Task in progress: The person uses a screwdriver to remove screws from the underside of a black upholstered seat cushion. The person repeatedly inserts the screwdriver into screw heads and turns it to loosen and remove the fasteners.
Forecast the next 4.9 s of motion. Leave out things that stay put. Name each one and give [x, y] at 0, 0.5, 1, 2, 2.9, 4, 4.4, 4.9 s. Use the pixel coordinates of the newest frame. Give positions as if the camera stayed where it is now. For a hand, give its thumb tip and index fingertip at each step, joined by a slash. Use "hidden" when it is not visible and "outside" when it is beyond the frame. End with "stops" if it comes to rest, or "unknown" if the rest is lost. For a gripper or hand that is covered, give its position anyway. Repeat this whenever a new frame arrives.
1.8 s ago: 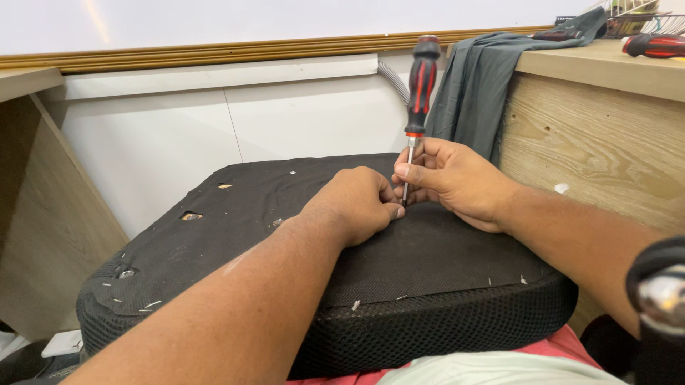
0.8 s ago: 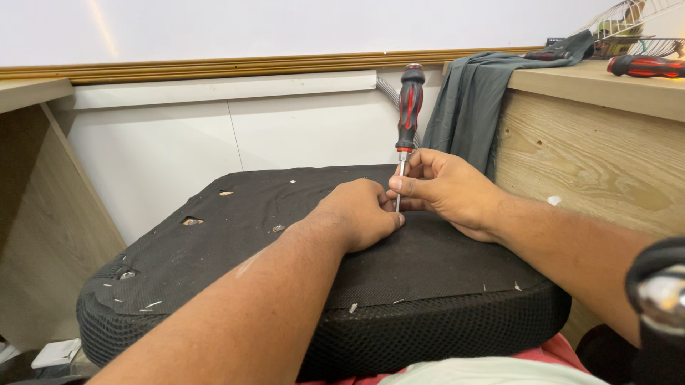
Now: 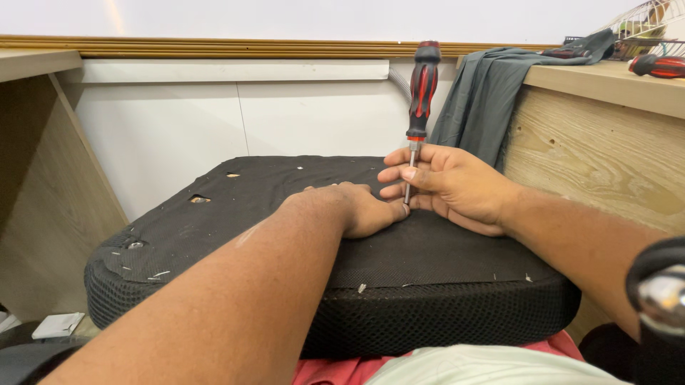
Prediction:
red and black screwdriver: [417, 122] [406, 125] [403, 127] [400, 127] [426, 126] [409, 123] [413, 122] [406, 122]
right hand: [402, 169]/[391, 167] [402, 175]/[394, 172] [399, 177]/[398, 175] [400, 185]/[391, 181] [409, 179]/[398, 175] [407, 169]/[393, 169] [400, 174]/[390, 172] [404, 171]/[390, 171]

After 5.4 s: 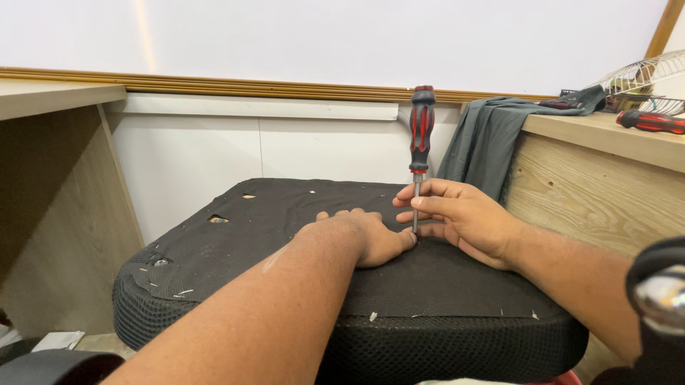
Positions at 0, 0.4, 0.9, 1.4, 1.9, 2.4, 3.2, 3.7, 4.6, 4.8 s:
left hand: [415, 239]/[384, 231] [415, 236]/[383, 228] [414, 237]/[383, 231] [412, 239]/[383, 237] [412, 239]/[382, 232] [411, 240]/[382, 231] [424, 251]/[393, 231] [427, 256]/[394, 229] [428, 255]/[391, 227] [431, 254]/[400, 234]

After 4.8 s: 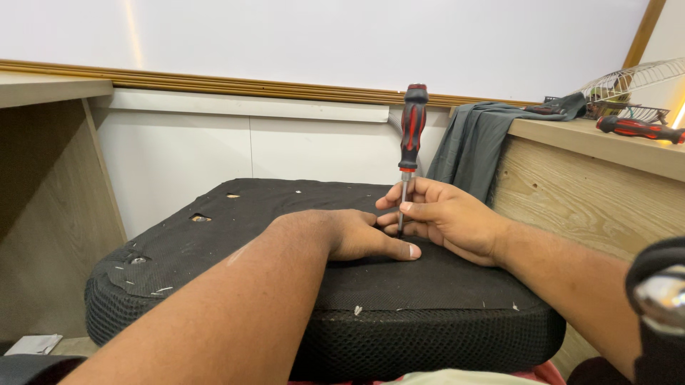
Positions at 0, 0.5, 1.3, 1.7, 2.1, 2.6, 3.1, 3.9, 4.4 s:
red and black screwdriver: [409, 156] [407, 158] [408, 161] [409, 162] [420, 161] [467, 158] [479, 162] [476, 163] [483, 163]
small black screw: [399, 233] [402, 236] [403, 238] [403, 236] [404, 230] [450, 226] [477, 231] stops
left hand: [422, 253]/[392, 234] [419, 256]/[386, 231] [414, 258]/[381, 227] [413, 255]/[381, 226] [408, 241]/[386, 226] [409, 245]/[403, 241] [400, 239]/[401, 240] [430, 245]/[413, 235] [477, 250]/[454, 231]
right hand: [401, 202]/[390, 202] [399, 207]/[388, 205] [399, 205]/[396, 209] [401, 206]/[398, 206] [406, 203]/[403, 198] [452, 192]/[441, 186] [473, 192]/[460, 187] [468, 198]/[458, 193] [470, 201]/[469, 199]

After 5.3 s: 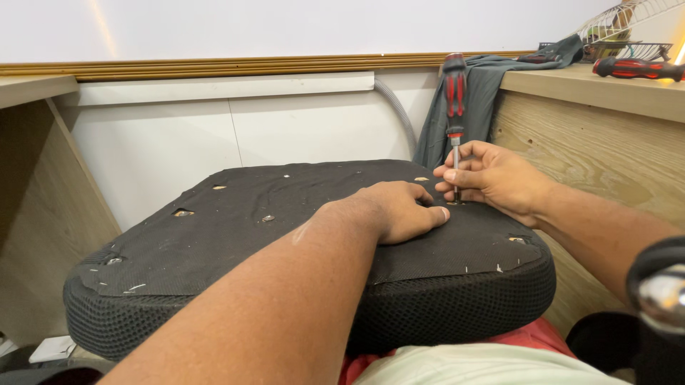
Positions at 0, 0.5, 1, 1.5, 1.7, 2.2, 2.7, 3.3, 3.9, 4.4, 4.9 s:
red and black screwdriver: [455, 124] [461, 122] [450, 124] [452, 126] [448, 128] [441, 132] [463, 125] [476, 126] [453, 127] [467, 125] [473, 125]
right hand: [450, 171]/[448, 165] [456, 163]/[443, 164] [449, 165]/[445, 167] [446, 170]/[446, 168] [450, 171]/[443, 166] [448, 180]/[442, 170] [450, 173]/[449, 162] [463, 164]/[454, 159] [448, 175]/[451, 172] [453, 175]/[454, 171] [453, 173]/[451, 168]

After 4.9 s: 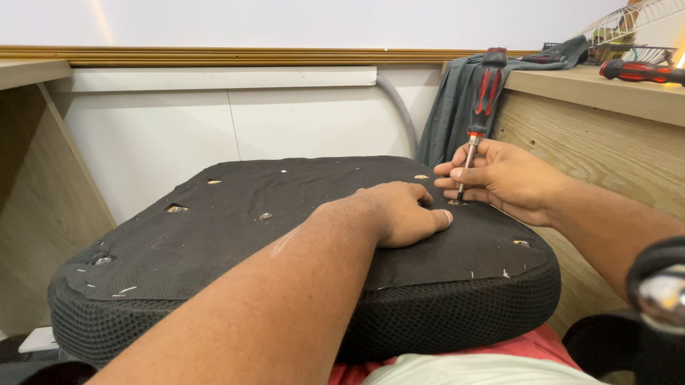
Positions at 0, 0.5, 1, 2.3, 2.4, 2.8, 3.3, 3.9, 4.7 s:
red and black screwdriver: [478, 123] [457, 122] [462, 121] [470, 126] [475, 126] [476, 129] [470, 127] [474, 124] [472, 121]
left hand: [446, 221]/[426, 204] [450, 222]/[428, 203] [449, 223]/[428, 204] [448, 225]/[426, 207] [447, 225]/[426, 207] [448, 225]/[427, 206] [447, 224]/[425, 205] [445, 224]/[425, 207] [458, 171]/[445, 162]
right hand: [456, 172]/[454, 167] [457, 148]/[448, 152] [475, 107]/[448, 127] [458, 130]/[473, 133] [464, 130]/[472, 136] [467, 151]/[450, 152] [461, 166]/[451, 172] [463, 168]/[449, 171] [462, 164]/[447, 168]

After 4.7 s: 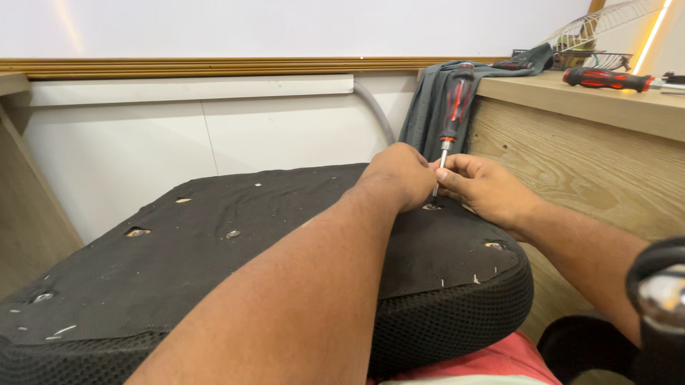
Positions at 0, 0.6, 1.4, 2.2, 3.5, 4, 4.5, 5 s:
red and black screwdriver: [448, 130] [440, 122] [455, 123] [457, 137] [481, 127] [473, 132] [454, 124] [447, 132]
left hand: [437, 179]/[425, 170] [442, 167]/[432, 160] [447, 194]/[441, 177] [438, 198]/[427, 203] [449, 194]/[438, 190] [448, 194]/[439, 182] [436, 207]/[440, 181] [437, 210]/[431, 196]
right hand: [441, 172]/[428, 176] [445, 112]/[439, 110] [451, 125]/[433, 131] [423, 153]/[417, 163] [457, 140]/[443, 147] [452, 145]/[438, 150] [436, 150]/[418, 157] [432, 161]/[418, 159]

